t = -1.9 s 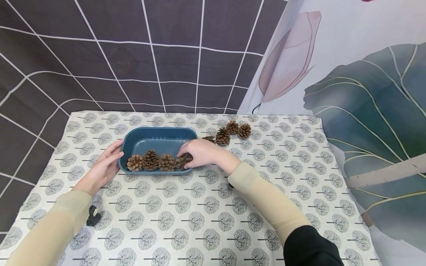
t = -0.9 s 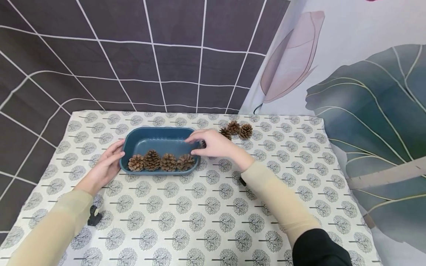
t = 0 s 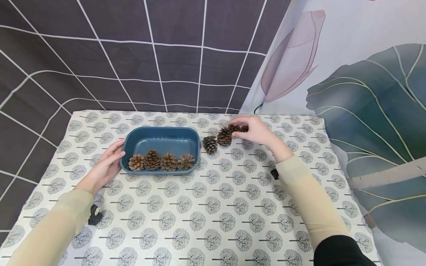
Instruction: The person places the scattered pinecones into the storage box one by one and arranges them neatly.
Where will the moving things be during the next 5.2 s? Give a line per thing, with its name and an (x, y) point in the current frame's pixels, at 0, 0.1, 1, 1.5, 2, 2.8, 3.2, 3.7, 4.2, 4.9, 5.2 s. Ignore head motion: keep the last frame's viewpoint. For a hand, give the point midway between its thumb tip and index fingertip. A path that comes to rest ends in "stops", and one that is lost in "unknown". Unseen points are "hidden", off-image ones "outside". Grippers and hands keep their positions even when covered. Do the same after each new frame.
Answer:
round brown pinecone: (244, 129) (244, 129) (246, 131) (247, 131) (246, 127) (225, 122) (207, 124) (184, 132) (166, 139) (152, 142) (145, 142)
right hand: (234, 128) (237, 127) (249, 127) (249, 128) (249, 124) (226, 118) (207, 121) (183, 128) (165, 137) (147, 140) (142, 141)

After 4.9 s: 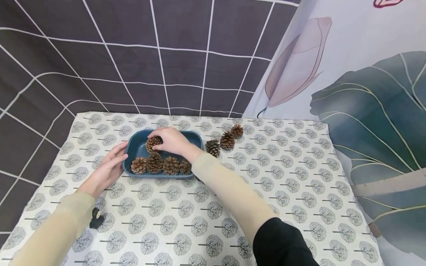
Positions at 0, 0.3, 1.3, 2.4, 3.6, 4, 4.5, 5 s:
round brown pinecone: (154, 145) (148, 145) (144, 150) stops
right hand: (150, 143) (145, 144) (143, 146) (179, 129) (234, 123) (239, 126) (239, 128) (240, 123)

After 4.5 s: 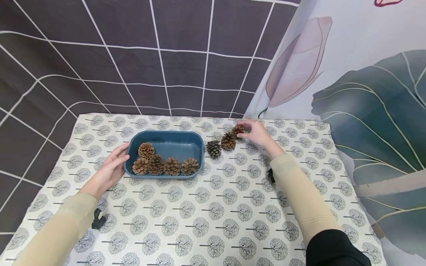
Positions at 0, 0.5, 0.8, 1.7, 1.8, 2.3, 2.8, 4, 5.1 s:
small brown pinecone: (239, 131) (239, 126) (234, 121) (207, 124) (203, 125) (185, 132) (171, 142) (161, 151) (161, 153)
right hand: (240, 128) (241, 124) (237, 118) (209, 120) (204, 121) (185, 128) (170, 140) (160, 151) (171, 138)

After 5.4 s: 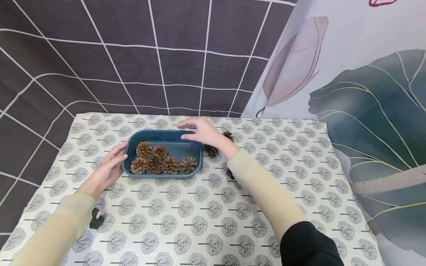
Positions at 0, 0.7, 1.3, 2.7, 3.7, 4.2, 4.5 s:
large brown pinecone: (228, 137) (228, 137) (228, 137) (225, 132) (195, 132) (183, 141) (179, 144)
right hand: (181, 131) (208, 127) (225, 130) (228, 126) (196, 126) (182, 137) (178, 141)

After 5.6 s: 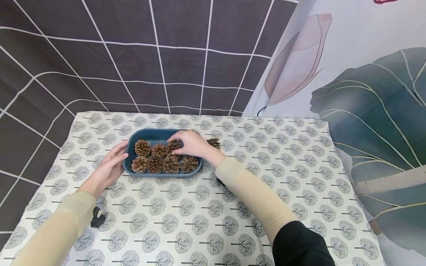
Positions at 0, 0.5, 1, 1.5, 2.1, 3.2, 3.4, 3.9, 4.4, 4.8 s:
right hand: (171, 147) (170, 147) (175, 140) (192, 131) (210, 131) (222, 146) (220, 146) (215, 147) (217, 145) (219, 143)

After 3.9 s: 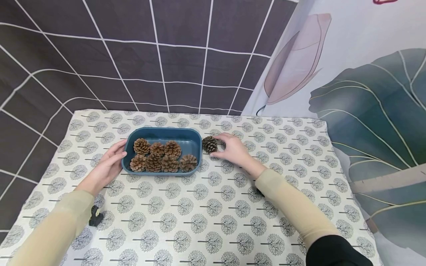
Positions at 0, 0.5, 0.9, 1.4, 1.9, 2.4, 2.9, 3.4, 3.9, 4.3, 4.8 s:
dark greenish pinecone: (210, 145) (211, 144) (213, 143) (213, 140) (213, 134) (206, 133) (195, 136) (191, 140) (190, 143) stops
right hand: (214, 146) (216, 144) (218, 142) (218, 139) (218, 134) (211, 133) (199, 135) (193, 139) (191, 143) (189, 145) (188, 147)

